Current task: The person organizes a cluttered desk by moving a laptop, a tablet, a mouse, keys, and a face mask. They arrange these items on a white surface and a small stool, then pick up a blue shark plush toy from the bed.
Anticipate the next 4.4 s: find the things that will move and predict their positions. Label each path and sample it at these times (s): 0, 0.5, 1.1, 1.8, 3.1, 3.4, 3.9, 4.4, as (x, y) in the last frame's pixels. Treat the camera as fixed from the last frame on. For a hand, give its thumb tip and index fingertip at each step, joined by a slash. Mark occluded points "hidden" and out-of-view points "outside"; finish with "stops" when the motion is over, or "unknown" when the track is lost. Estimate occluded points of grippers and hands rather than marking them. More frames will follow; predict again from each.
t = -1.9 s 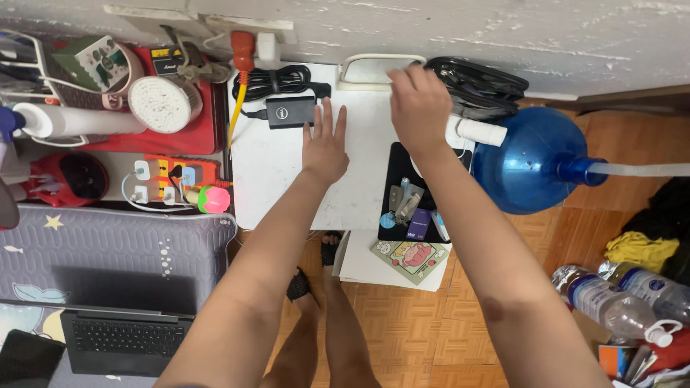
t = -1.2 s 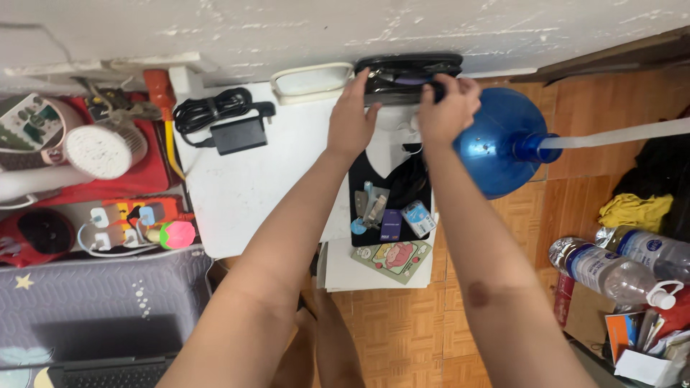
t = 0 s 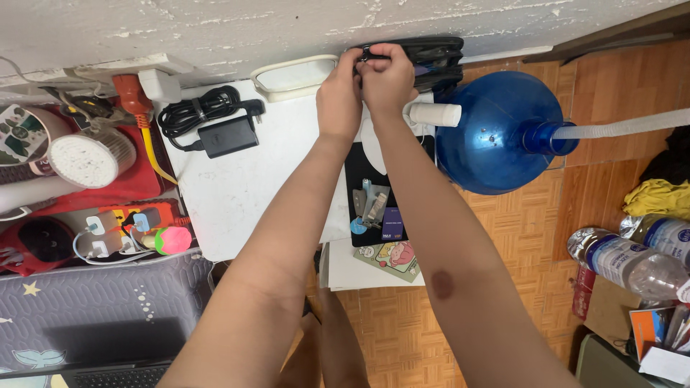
black glossy zip pouch: (414, 65) (413, 62) (406, 62) (411, 60) (394, 82) stops
cream-framed table mirror: (295, 79) (295, 79) (295, 79) (295, 79) (295, 79) (282, 91) (276, 89) (276, 121)
small white bottle: (434, 114) (434, 114) (434, 114) (434, 114) (317, 129) (306, 112) (308, 108) (307, 122)
left hand: (354, 76)/(357, 49) (360, 71)/(357, 56) (357, 79)/(373, 51) (359, 75)/(377, 47) (258, 122)/(232, 93) (250, 96)/(243, 83) (247, 89)/(240, 77) (255, 97)/(232, 77)
right hand: (360, 62)/(372, 50) (367, 63)/(370, 60) (453, 56)/(461, 55) (474, 52)/(478, 50) (320, 141)/(316, 117) (315, 127)/(305, 100) (311, 120)/(307, 91) (315, 140)/(329, 111)

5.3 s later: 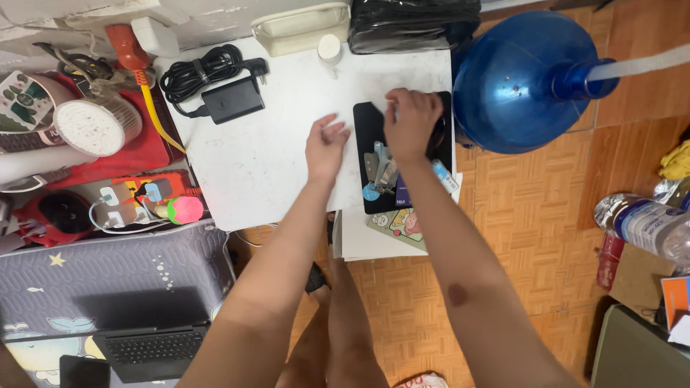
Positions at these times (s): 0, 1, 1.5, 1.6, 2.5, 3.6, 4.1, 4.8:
white face mask: (382, 106) (327, 180) (334, 185) (356, 228) stops
key bunch with fob and clear card holder: (377, 172) (364, 170) (370, 177) (368, 175) (339, 183) (296, 160) stops
purple card: (402, 193) (402, 193) (402, 193) (402, 193) (402, 193) (391, 193) (395, 193) (437, 191)
light blue card pack: (445, 178) (445, 178) (445, 178) (445, 178) (445, 178) (445, 178) (445, 178) (434, 191)
left hand: (347, 131)/(335, 116) (312, 188)/(301, 178) (333, 191)/(309, 174) (366, 203)/(347, 184) (354, 197)/(345, 189) (275, 171)/(269, 164) (271, 172)/(266, 168) (279, 178)/(255, 166)
right hand: (390, 106)/(389, 100) (367, 195)/(394, 174) (390, 200)/(397, 187) (385, 201)/(394, 186) (377, 212)/(380, 199) (400, 206)/(406, 204) (393, 207)/(403, 206) (450, 203)/(460, 199)

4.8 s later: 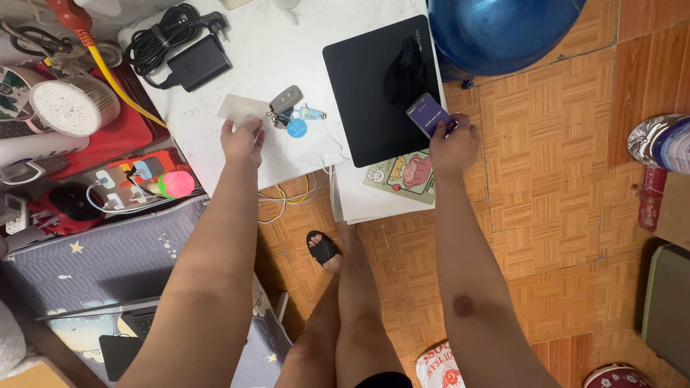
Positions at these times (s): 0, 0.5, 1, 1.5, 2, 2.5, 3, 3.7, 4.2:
white face mask: (321, 147) (321, 147) (311, 154) (313, 166) (266, 176) (220, 151) (223, 154) (215, 159) (215, 159)
purple card: (430, 115) (420, 119) (367, 126) (361, 121) (359, 123) (341, 129) (308, 127) (291, 135) (294, 130)
light blue card pack: (425, 114) (412, 115) (357, 123) (345, 123) hidden hidden hidden hidden hidden
black computer mouse: (406, 71) (406, 71) (406, 71) (406, 71) (406, 71) (406, 71) (406, 71) (406, 71) (418, 50)
left hand: (257, 122)/(234, 116) (293, 151)/(282, 143) (298, 160)/(286, 152) (308, 180)/(308, 174) (270, 196)/(257, 177) (235, 173)/(225, 165) (236, 173)/(225, 167) (229, 178)/(219, 173) (315, 154)/(288, 118)
right hand: (441, 123)/(453, 117) (415, 138)/(434, 110) (365, 143)/(380, 114) (355, 142)/(376, 112) (347, 142)/(371, 120) (329, 146)/(352, 123) (296, 146)/(318, 123) (361, 82)/(415, 79) (385, 59)/(421, 48)

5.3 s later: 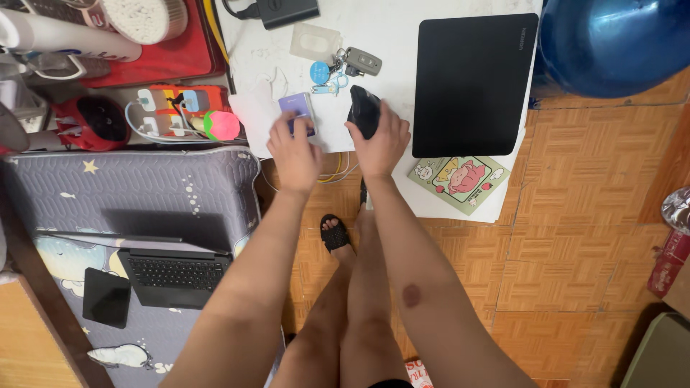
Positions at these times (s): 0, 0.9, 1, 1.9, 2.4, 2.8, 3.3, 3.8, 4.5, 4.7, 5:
purple card: (296, 113) (302, 131) (302, 131) hidden hidden hidden hidden hidden hidden hidden hidden
light blue card pack: (308, 110) (316, 127) (316, 127) hidden hidden hidden hidden hidden hidden hidden hidden
black computer mouse: (364, 110) (376, 119) stops
black mouse pad: (473, 86) (473, 86) (473, 86) (473, 86) (473, 86) (473, 86) (473, 86) (473, 86) (503, 91) (504, 99) (508, 99)
green cartoon notebook: (459, 177) (461, 195) (465, 191) (479, 176) (491, 173) (487, 181) (492, 193) (461, 198) (502, 101) (498, 104) (504, 103)
left hand: (312, 147)/(310, 125) (419, 201)/(410, 186) (426, 198)/(413, 181) (481, 203)/(458, 197) (496, 196)/(461, 199) (486, 205)/(461, 205) (483, 218)/(471, 206) (455, 226)/(446, 217) (471, 108)/(460, 94) (468, 115)/(453, 104) (469, 125)/(443, 115)
right hand: (347, 124)/(383, 101) (496, 182)/(510, 176) (503, 180)/(516, 168) (511, 173)/(518, 164) (530, 161)/(521, 150) (528, 166)/(516, 158) (534, 178)/(526, 168) (536, 148)/(539, 141) (549, 140)/(560, 124) (552, 117)/(562, 99) (539, 106)/(556, 89)

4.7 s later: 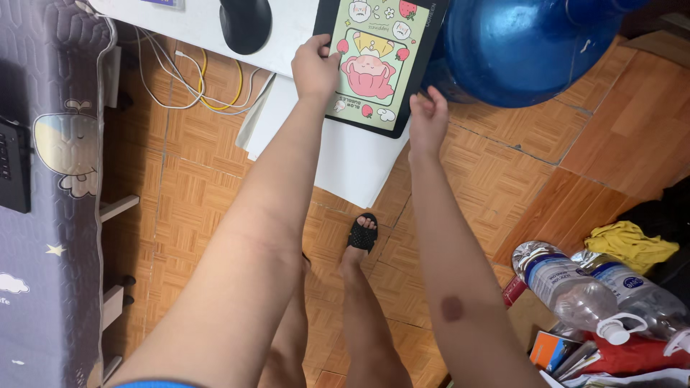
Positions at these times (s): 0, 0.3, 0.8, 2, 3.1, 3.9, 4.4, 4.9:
black mouse pad: (376, 57) (378, 56) (381, 66) (347, 139) (314, 190) (303, 223) (270, 214) (218, 201)
green cartoon notebook: (371, 63) (375, 62) (377, 69) (347, 145) (318, 196) (295, 231) (264, 221) (214, 207)
stack of white envelope and papers: (332, 135) (332, 135) (332, 135) (332, 135) (301, 175) (301, 200) (237, 210) (128, 156)
left hand: (336, 56)/(326, 37) (332, 66)/(309, 41) (338, 82)/(327, 70) (342, 182)/(325, 185) (312, 220)/(310, 211) (278, 212)/(296, 204) (276, 183)/(292, 176) (222, 140)/(248, 140)
right hand: (412, 98)/(429, 88) (402, 76)/(425, 70) (409, 76)/(421, 69) (372, 126)/(373, 106) (331, 180)/(348, 145) (329, 243)/(342, 222) (233, 303)/(252, 232) (59, 280)/(100, 175)

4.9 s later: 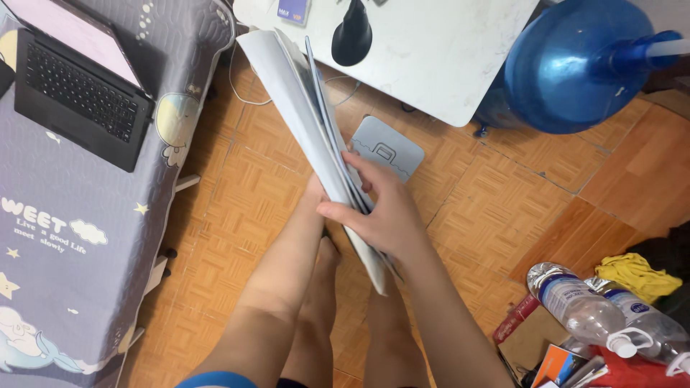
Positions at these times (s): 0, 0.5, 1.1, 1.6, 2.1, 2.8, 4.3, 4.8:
black mouse pad: (342, 188) (315, 158) (429, 75) (451, 25) (451, 20) (455, 13) stops
green cartoon notebook: (335, 192) (315, 163) (394, 87) (416, 44) (415, 41) (432, 23) stops
stack of white envelope and papers: (319, 145) (331, 141) (448, 65) (465, 21) (463, 16) (466, 13) stops
left hand: (337, 145)/(352, 148) (300, 139)/(315, 128) (387, 78)/(379, 38) (416, 26)/outside (411, 28)/outside (450, 40)/outside (444, 5)/outside (446, 12)/outside
right hand: (323, 209)/(344, 152) (352, 157)/(348, 137) (471, 102)/(478, 93) (484, 52)/(491, 54) (483, 53)/(512, 50) outside outside outside

